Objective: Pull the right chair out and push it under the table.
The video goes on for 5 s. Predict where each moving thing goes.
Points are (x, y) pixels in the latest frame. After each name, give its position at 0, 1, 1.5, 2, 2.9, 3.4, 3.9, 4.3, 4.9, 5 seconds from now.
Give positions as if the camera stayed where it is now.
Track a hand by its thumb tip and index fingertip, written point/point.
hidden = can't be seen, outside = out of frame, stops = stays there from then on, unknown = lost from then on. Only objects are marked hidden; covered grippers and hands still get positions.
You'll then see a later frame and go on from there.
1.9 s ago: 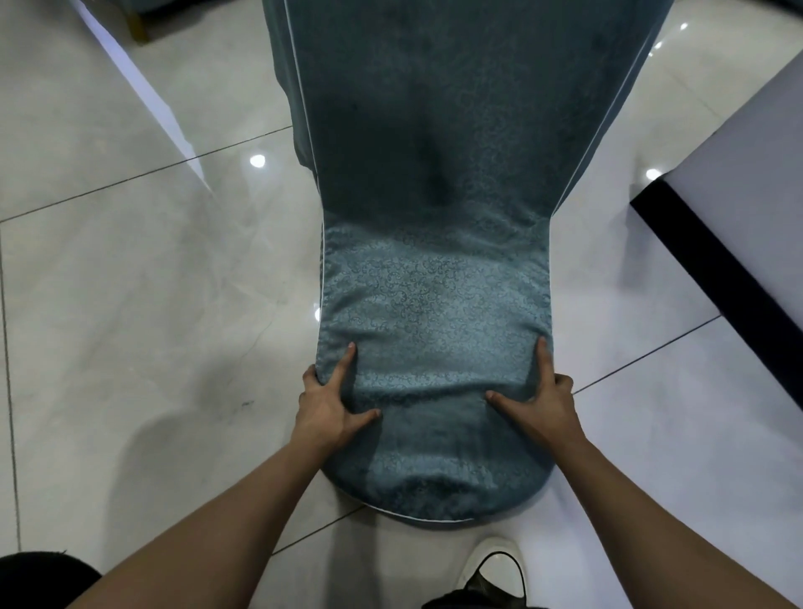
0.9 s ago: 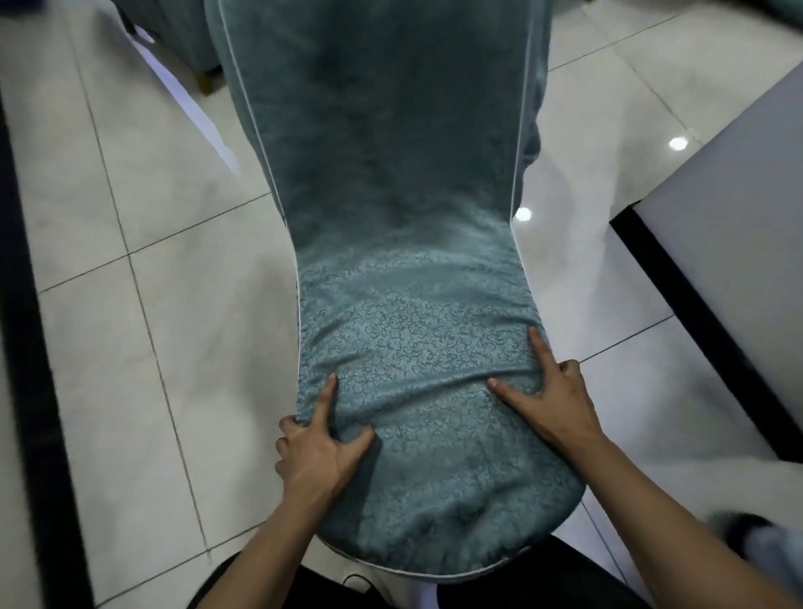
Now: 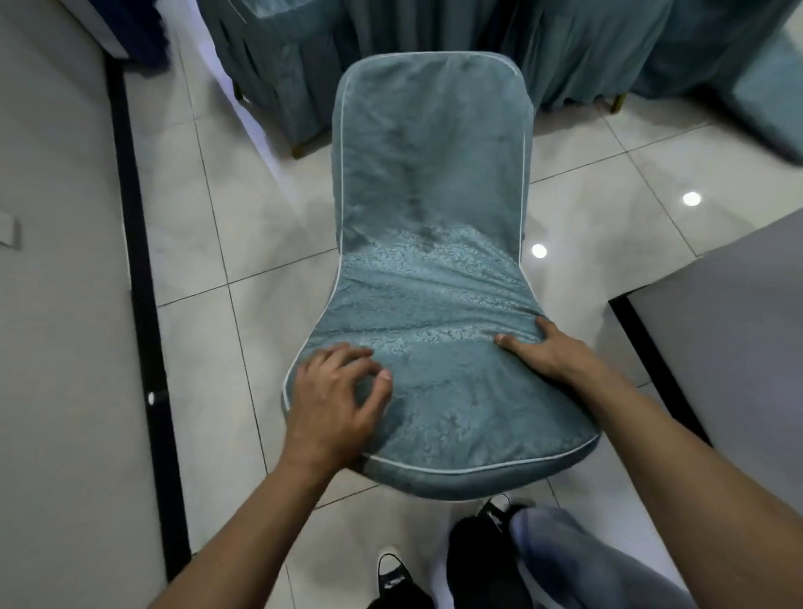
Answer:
teal covered banquet chair: (433, 270) (431, 200) (430, 177) (425, 127) (427, 93) (440, 51) (444, 32) (448, 22) (443, 26) (444, 31)
left hand: (389, 374)/(386, 378) (362, 144)/(367, 160) (412, 97)/(399, 107) outside outside outside outside outside outside outside
right hand: (495, 331)/(536, 319) (470, 233)/(461, 190) (473, 142)/(484, 98) outside outside outside outside outside outside outside

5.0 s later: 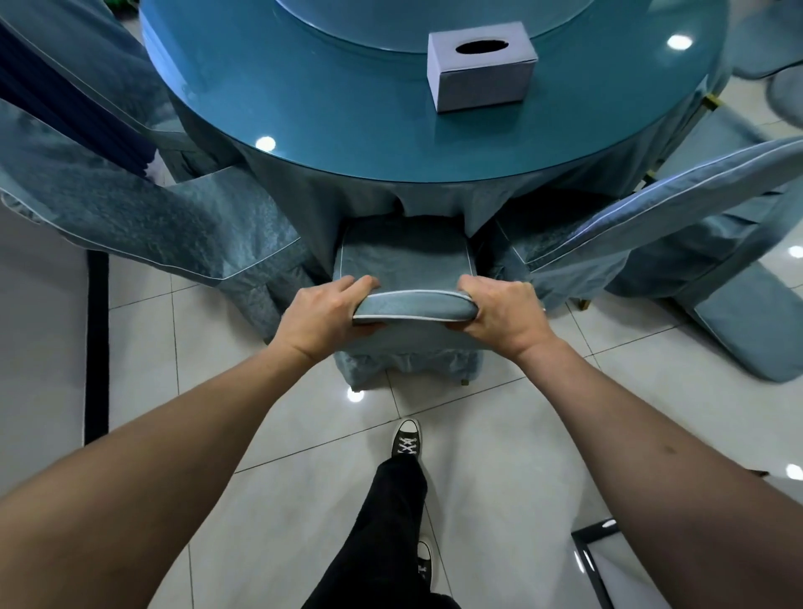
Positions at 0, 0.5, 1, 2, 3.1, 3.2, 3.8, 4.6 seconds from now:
left hand: (376, 322)/(370, 287) (401, 360)/(376, 279) (397, 301)/(382, 271) (562, 258)/(524, 226) outside outside outside outside
right hand: (443, 319)/(469, 297) (433, 354)/(446, 273) (457, 311)/(457, 261) (660, 250)/(655, 197) outside outside outside outside

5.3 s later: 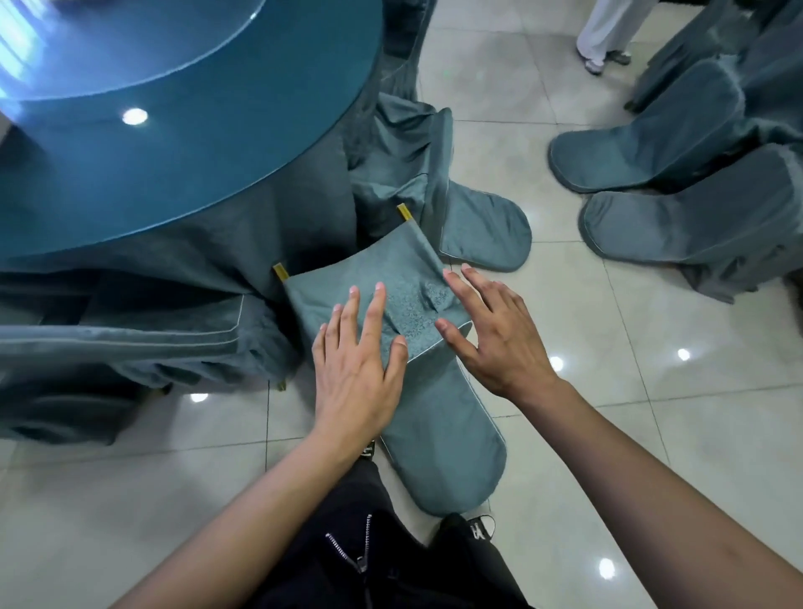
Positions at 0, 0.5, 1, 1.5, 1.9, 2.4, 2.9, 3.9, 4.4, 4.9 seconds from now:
teal covered banquet chair: (408, 352) (408, 352) (408, 352) (408, 352) (408, 352) (408, 352) (424, 399) (447, 412) (481, 430) (530, 457)
left hand: (397, 339)/(377, 290) (471, 445)/(428, 407) (513, 565)/(470, 531) (498, 527)/(471, 506) (478, 496)/(457, 485) (453, 486)/(435, 474) (452, 492)/(423, 483) (469, 517)/(444, 513) (504, 551)/(473, 547) (564, 583)/(527, 583)
right hand: (445, 318)/(452, 271) (512, 381)/(496, 333) (539, 452)/(523, 413) (532, 464)/(517, 435) (515, 453)/(502, 431) (490, 453)/(481, 434) (486, 456)/(485, 426) (516, 462)/(514, 434) (558, 482)/(553, 452) (616, 486)/(600, 454)

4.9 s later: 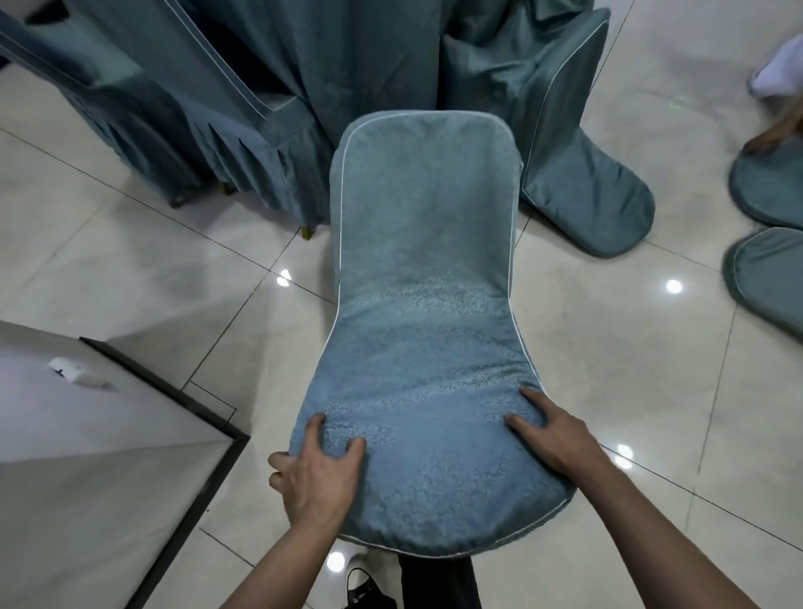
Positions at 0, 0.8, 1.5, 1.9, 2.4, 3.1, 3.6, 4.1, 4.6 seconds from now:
teal covered banquet chair: (424, 314) (438, 224) (435, 186) (426, 168) (419, 146) (413, 138) (403, 127) (406, 129) (396, 134)
left hand: (358, 438)/(324, 414) (405, 288)/(405, 279) (454, 200)/(437, 222) (453, 113)/(435, 160) (442, 31)/(421, 100) outside/(403, 42) outside outside outside
right hand: (505, 413)/(520, 387) (499, 315)/(490, 295) (512, 265)/(502, 229) (517, 184)/(506, 155) (498, 108)/(520, 93) (487, 65)/(511, 45) (463, 21)/outside outside outside

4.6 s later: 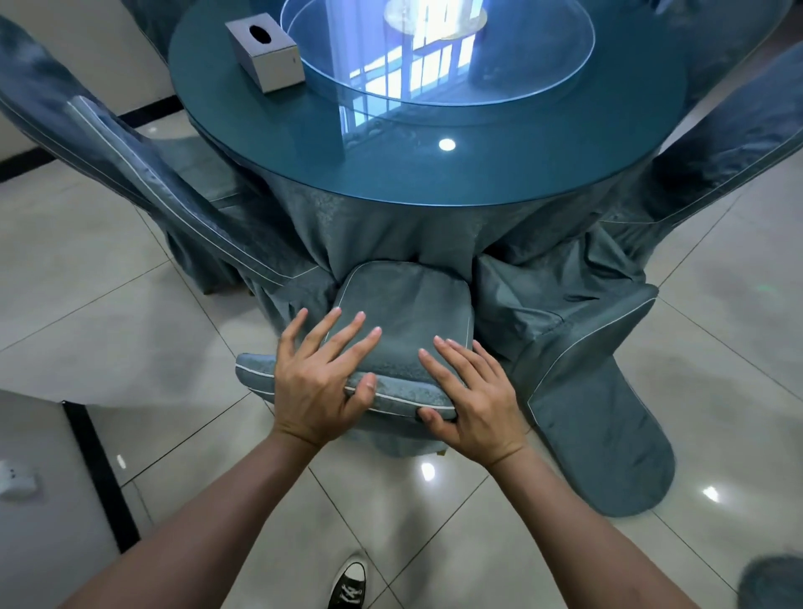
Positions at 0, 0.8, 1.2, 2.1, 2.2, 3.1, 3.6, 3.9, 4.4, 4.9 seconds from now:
teal covered banquet chair: (389, 358) (397, 302) (290, 315) stops
teal covered banquet chair: (571, 358) (571, 358) (571, 358) (571, 358) (571, 358) (571, 358) (571, 358) (571, 358) (577, 382) (575, 384)
left hand: (367, 361)/(371, 328) (369, 311)/(369, 280) (432, 342)/(427, 307) (798, 487)/(767, 428) (792, 477)/(761, 419) (731, 469)/(693, 435) (667, 492)/(639, 464) (630, 491)/(609, 464) (613, 486)/(586, 460) (610, 479)/(583, 454)
right hand: (421, 398)/(429, 347) (420, 340)/(429, 299) (487, 349)/(492, 306) outside outside (769, 438)/(759, 407) (707, 469)/(705, 438) (672, 472)/(675, 445) (652, 452)/(675, 439) (647, 445)/(667, 432)

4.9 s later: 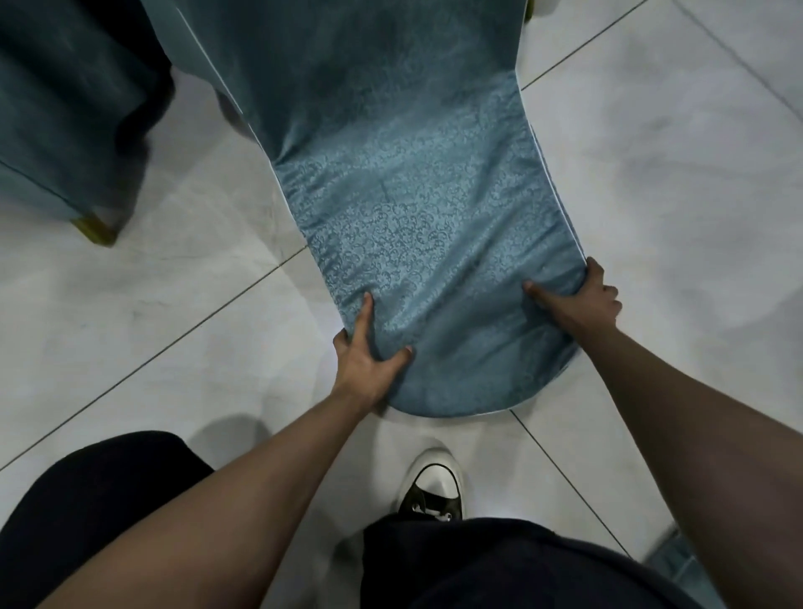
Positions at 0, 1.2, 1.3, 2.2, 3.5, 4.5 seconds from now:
teal covered banquet chair: (401, 151) (421, 97) (426, 75) hidden hidden hidden
left hand: (411, 347)/(366, 294) (427, 492)/(327, 373) (427, 568)/(306, 408) unknown
right hand: (524, 282)/(587, 264) outside outside unknown

